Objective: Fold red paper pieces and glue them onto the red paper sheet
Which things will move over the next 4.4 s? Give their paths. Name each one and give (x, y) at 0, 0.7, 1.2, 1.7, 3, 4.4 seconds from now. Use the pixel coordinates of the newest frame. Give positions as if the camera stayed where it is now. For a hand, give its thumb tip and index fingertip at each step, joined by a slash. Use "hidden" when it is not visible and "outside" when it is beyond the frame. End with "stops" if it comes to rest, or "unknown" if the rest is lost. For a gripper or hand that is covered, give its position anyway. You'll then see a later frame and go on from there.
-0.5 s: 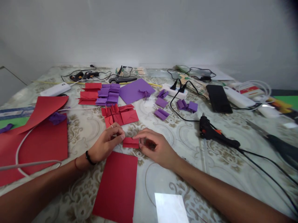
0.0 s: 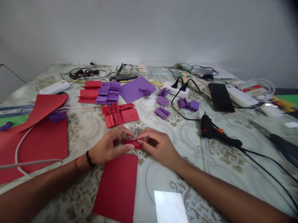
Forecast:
small folded red paper piece: (132, 144) (133, 145) (126, 154) (130, 145) stops
black-handled scissors: (277, 141) (277, 141) (277, 141) (277, 141) hidden (155, 163)
left hand: (132, 143)/(133, 138) (131, 148)/(137, 142) (135, 168)/(132, 160) (134, 147)/(132, 151) (132, 145)/(132, 147) (132, 142)/(133, 146)
right hand: (138, 140)/(135, 141) (140, 144)/(135, 148) (135, 154)/(132, 160) (157, 128)/(151, 127) unknown

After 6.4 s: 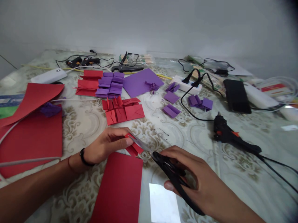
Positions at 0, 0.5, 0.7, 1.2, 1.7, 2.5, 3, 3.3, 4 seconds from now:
small folded red paper piece: (134, 146) (134, 144) (135, 145) (136, 147) (137, 150) (139, 151) (139, 154) (140, 149) (134, 146)
black-handled scissors: (163, 164) (174, 157) (166, 161) (163, 166) (160, 167) (158, 166) (160, 164) (173, 152) (165, 162)
left hand: (135, 141)/(139, 150) (134, 139)/(138, 139) (134, 140)/(135, 137) (136, 146)/(138, 147) (137, 152)/(139, 153) (138, 155)/(141, 153) (140, 155)/(141, 154) (139, 147)/(139, 149) (137, 149)/(142, 147)
right hand: (159, 180)/(156, 159) (168, 169)/(164, 150) (165, 175)/(159, 156) (162, 180)/(155, 159) (161, 180)/(152, 159) (161, 179)/(152, 161) (162, 173)/(154, 159) (168, 164)/(166, 147) (168, 173)/(158, 154)

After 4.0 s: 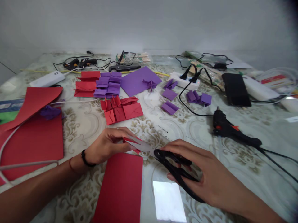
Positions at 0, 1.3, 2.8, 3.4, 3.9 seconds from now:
small folded red paper piece: (133, 145) (137, 137) (136, 141) (138, 142) (137, 147)
black-handled scissors: (164, 159) (171, 131) (174, 129) stops
left hand: (136, 148)/(141, 145) (136, 143)/(139, 143) (138, 143)/(139, 137) (137, 143)/(133, 145) (138, 146)/(139, 146)
right hand: (168, 169)/(157, 152) (177, 139)/(173, 128) (141, 139)/(142, 141) (142, 139)/(143, 143) (140, 145)/(141, 138)

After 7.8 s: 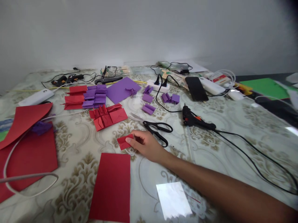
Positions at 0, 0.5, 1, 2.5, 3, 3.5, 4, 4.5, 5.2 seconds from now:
small folded red paper piece: (125, 142) (125, 142) (125, 142) (122, 145) (120, 151) (121, 146) (124, 141) (123, 144) (122, 145)
right hand: (126, 139)/(136, 146) (126, 139)/(136, 145) (125, 139)/(134, 146) (126, 142)/(136, 150) (124, 151)/(131, 156) (124, 143)/(134, 150) (125, 142)/(129, 147) (123, 148)/(122, 143) (126, 148)/(121, 145)

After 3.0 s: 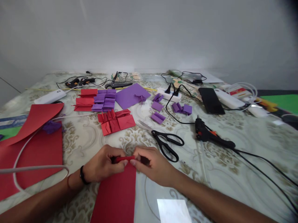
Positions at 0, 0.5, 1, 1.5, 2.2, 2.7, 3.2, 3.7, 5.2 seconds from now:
small folded red paper piece: (126, 160) (127, 155) (131, 149) (130, 152) (129, 153) (129, 155) (126, 154) (126, 151) (129, 155)
left hand: (125, 163)/(116, 168) (129, 154)/(119, 164) (128, 151)/(126, 151) (125, 153)/(131, 151) (125, 150)/(124, 156) (125, 155)/(125, 160) (120, 148)/(121, 152) (121, 148)/(122, 149) (129, 156)/(130, 157)
right hand: (131, 161)/(138, 167) (132, 152)/(141, 161) (132, 150)/(135, 156) (129, 157)/(128, 151) (132, 157)/(127, 153) (135, 157)/(129, 158) (137, 160)/(131, 160) (136, 158)/(130, 158) (133, 155)/(130, 155)

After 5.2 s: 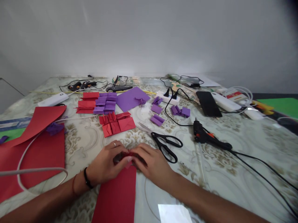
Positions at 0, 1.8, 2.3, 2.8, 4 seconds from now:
small folded red paper piece: (129, 156) (125, 162) stops
black hot glue gun with orange trigger: (208, 137) hidden (152, 173) (152, 181) (155, 175)
left hand: (129, 156)/(130, 158) (125, 169)/(131, 157) (120, 164)/(133, 158) stops

